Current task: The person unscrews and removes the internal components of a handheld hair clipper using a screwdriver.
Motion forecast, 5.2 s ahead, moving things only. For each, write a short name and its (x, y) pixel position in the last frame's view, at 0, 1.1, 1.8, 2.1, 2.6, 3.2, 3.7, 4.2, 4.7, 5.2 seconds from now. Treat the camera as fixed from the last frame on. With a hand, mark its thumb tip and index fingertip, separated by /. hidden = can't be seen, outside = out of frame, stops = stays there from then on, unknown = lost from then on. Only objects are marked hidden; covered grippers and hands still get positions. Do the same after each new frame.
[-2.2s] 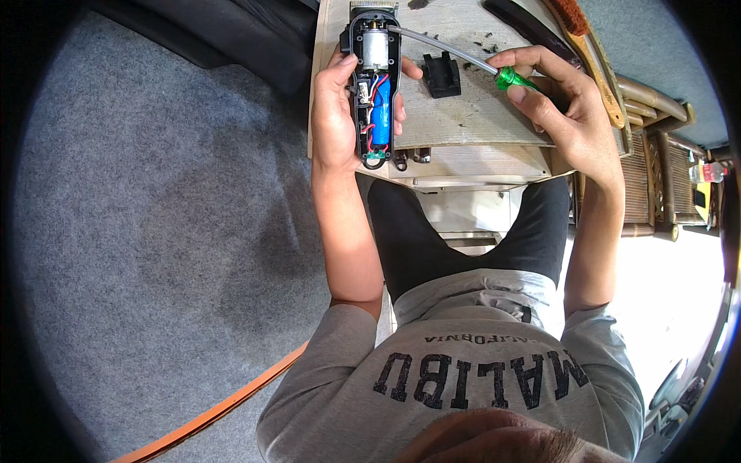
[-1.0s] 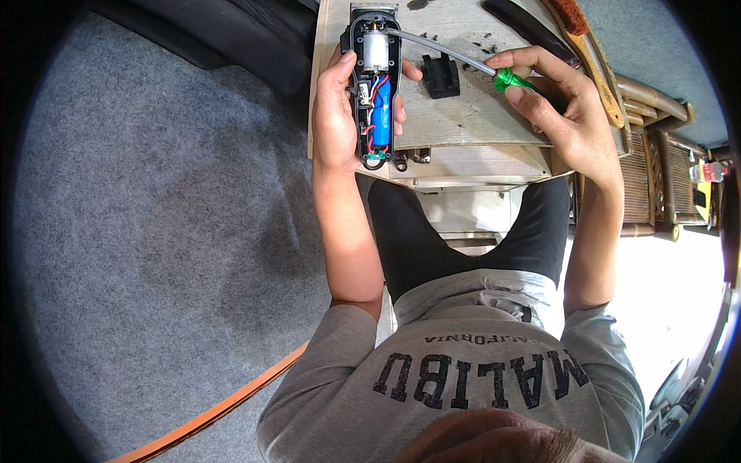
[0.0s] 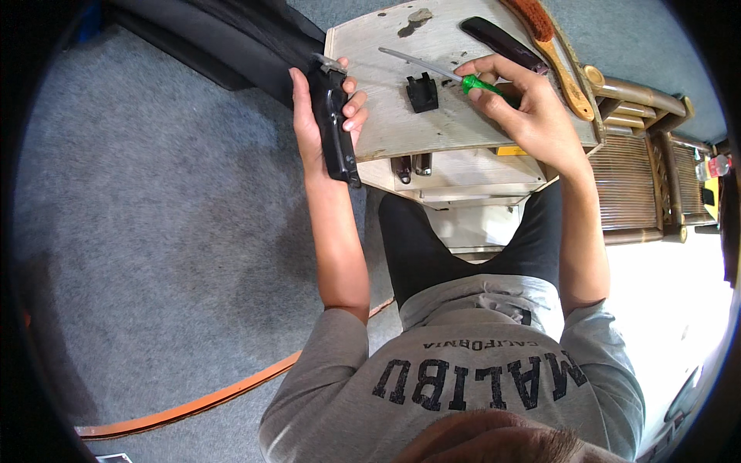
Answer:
black hair clipper: (333, 123) (354, 134) (348, 143) (351, 144) (352, 145) (358, 157) (350, 145) (331, 125) (331, 120) (336, 112)
green-handled screwdriver: (457, 78) (470, 84) (460, 110) (461, 111) (466, 110) (464, 111) (460, 88) (443, 81) (442, 90) (447, 83)
large silver clipper blade: (330, 63) (359, 81) (368, 97) (369, 97) (373, 94) (389, 105) (375, 89) (364, 74) (363, 74) (369, 63)
left hand: (287, 78)/(351, 60) (323, 69)/(382, 76) (350, 81)/(386, 100) (353, 83)/(388, 100) (354, 83)/(392, 100) (374, 92)/(406, 109) (362, 71)/(392, 96) (357, 58)/(379, 84) (351, 63)/(380, 81) (353, 52)/(389, 71)
right hand: (474, 99)/(463, 78) (493, 102)/(475, 84) (486, 123)/(465, 108) (485, 121)/(466, 107) (489, 117)/(472, 104) (473, 124)/(459, 108) (478, 96)/(466, 64) (456, 86)/(450, 55) (455, 105)/(461, 76) (458, 98)/(474, 80)

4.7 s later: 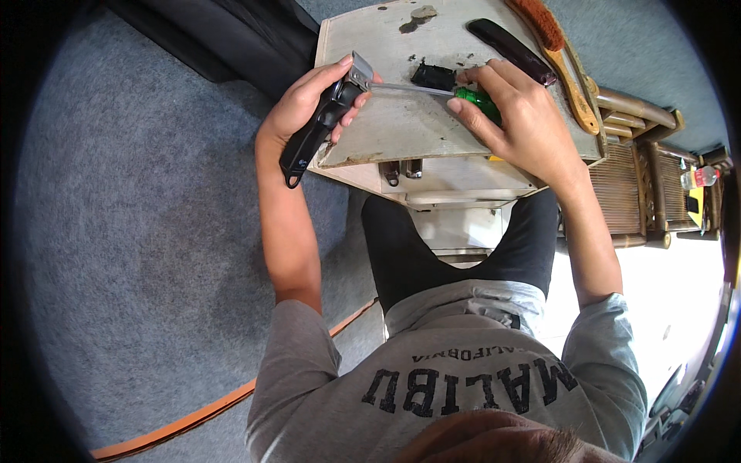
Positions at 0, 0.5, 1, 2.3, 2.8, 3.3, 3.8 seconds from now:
black hair clipper: (323, 118) (329, 109) (331, 109) (331, 112) (333, 117) (336, 126) (337, 127)
green-handled screwdriver: (446, 93) (452, 86) (456, 88) (457, 91) (461, 92) (469, 98) (466, 100)
large silver clipper blade: (361, 71) (368, 59) (370, 59) (374, 63) (378, 67) (384, 73) (382, 74)
left hand: (349, 58)/(378, 79) (352, 46)/(387, 69) (355, 45)/(388, 67) (360, 49)/(385, 75) (367, 56)/(388, 82) (377, 65)/(389, 84) (378, 66)/(390, 85)
right hand: (459, 110)/(467, 80) (463, 103)/(481, 85) (470, 104)/(484, 83) (468, 112)/(478, 94) (471, 102)/(480, 102) (476, 103)/(473, 98) (471, 120)/(467, 99)

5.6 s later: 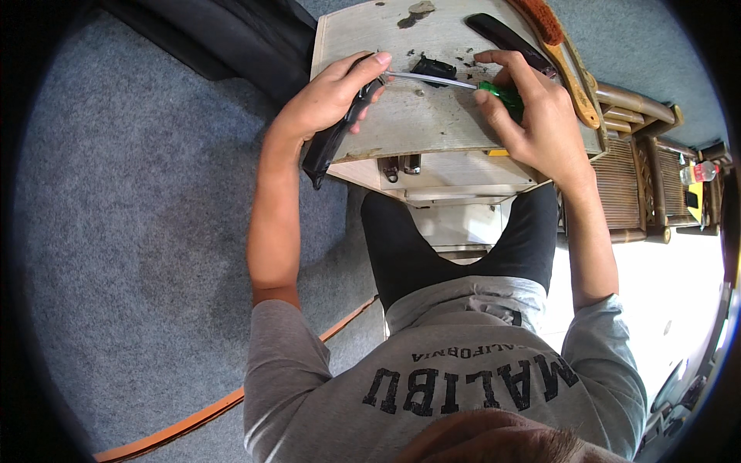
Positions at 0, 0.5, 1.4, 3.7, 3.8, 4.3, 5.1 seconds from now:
green-handled screwdriver: (469, 86) (465, 89) (468, 80) (460, 74) (463, 78) (472, 84) (394, 66)
left hand: (390, 55)/(387, 86) (394, 56)/(392, 86) (383, 53)/(393, 81) (383, 50)/(393, 64) (393, 54)/(393, 67) (404, 52)/(382, 57) (358, 54)/(380, 62)
right hand: (482, 95)/(485, 70) (477, 101)/(490, 99) (478, 97)/(471, 70) (477, 81)/(454, 48) (479, 92)/(467, 62) (485, 100)/(481, 82) (380, 90)/(397, 66)

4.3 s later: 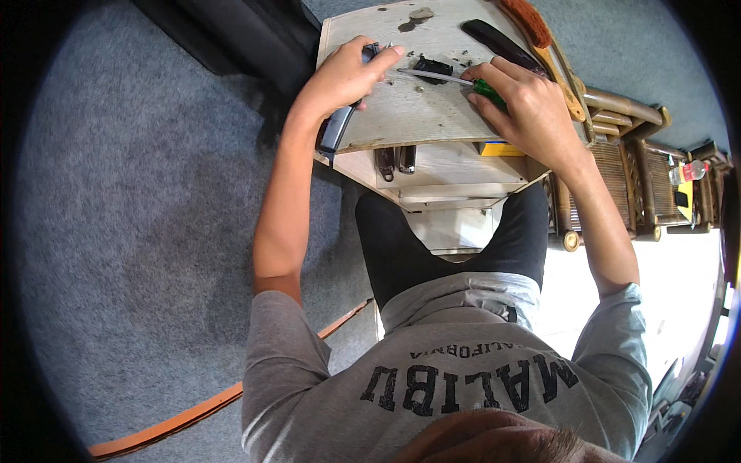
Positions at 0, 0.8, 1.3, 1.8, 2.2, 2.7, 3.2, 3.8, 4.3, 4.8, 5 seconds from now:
black hair clipper: (345, 112) (348, 118) (349, 117) (349, 117) (348, 119) (351, 121) (350, 122) (351, 123) (347, 122) (368, 130) (371, 127)
green-handled screwdriver: (467, 82) (395, 65) (400, 62) (431, 46) (488, 72) (465, 78) (436, 62) (459, 70) (449, 102) (461, 79) (447, 71)
large silver clipper blade: (381, 68) (380, 66) (389, 61) (408, 43) (464, 86) (453, 94) hidden hidden (450, 92) stops
small slotted metal cutter blade: hidden hidden hidden (380, 66) (379, 66) (382, 67) (392, 67) (426, 66) (429, 86) (432, 107) (432, 107)
left hand: (404, 53)/(382, 58) (362, 53)/(381, 62) (371, 52)/(392, 72) (371, 52)/(393, 69) (373, 50)/(377, 62) (373, 54)/(376, 63) (374, 55)/(377, 64) (364, 47)/(383, 65) (362, 52)/(380, 63) (357, 53)/(394, 64) (354, 51)/(393, 65)
right hand: (478, 97)/(475, 81) (382, 86)/(398, 66) (397, 82)/(412, 79) (417, 60)/(431, 61) (471, 85)/(487, 95) (461, 93)/(481, 88) (420, 75)/(435, 73) (446, 83)/(455, 80) (459, 114)/(461, 105) (451, 91)/(460, 84) (435, 87)/(433, 72)

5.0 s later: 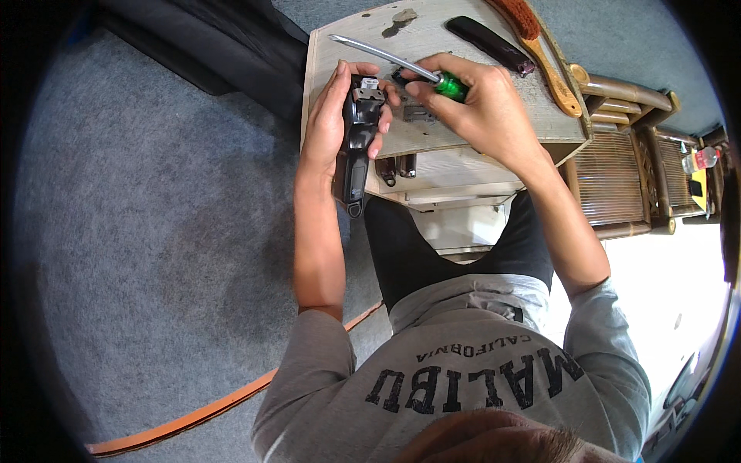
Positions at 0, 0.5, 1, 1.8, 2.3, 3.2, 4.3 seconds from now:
black hair clipper: (359, 139) (361, 148) (355, 141) (360, 134) (359, 132) (349, 141) (340, 147)
green-handled screwdriver: (430, 75) (403, 87) (467, 51) (431, 90) (437, 53) (430, 72) (440, 98)
left hand: (334, 65)/(377, 74) (355, 78)/(390, 84) (346, 76)/(376, 80) (331, 68)/(367, 74) (333, 65)/(374, 73) (325, 72)/(372, 79) (320, 77)/(347, 81)
right hand: (418, 93)/(416, 78) (392, 103)/(392, 93) (419, 64)/(418, 57) (428, 117)/(448, 95) (426, 71)/(450, 59) (429, 93)/(435, 72) (453, 111)/(445, 95)

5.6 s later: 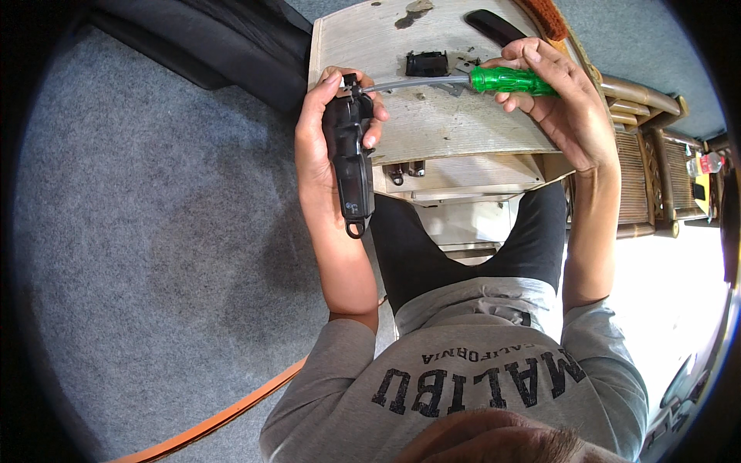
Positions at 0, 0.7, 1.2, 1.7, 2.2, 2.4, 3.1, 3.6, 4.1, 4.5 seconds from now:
right hand: (531, 50)/(502, 53) (511, 66)/(512, 57) (525, 57)/(517, 55) (531, 52)/(526, 57) (529, 52)/(522, 44) (527, 55)/(520, 53) (527, 56)/(515, 55) (522, 72)/(524, 42) (541, 53)/(524, 41) (550, 57)/(531, 37)

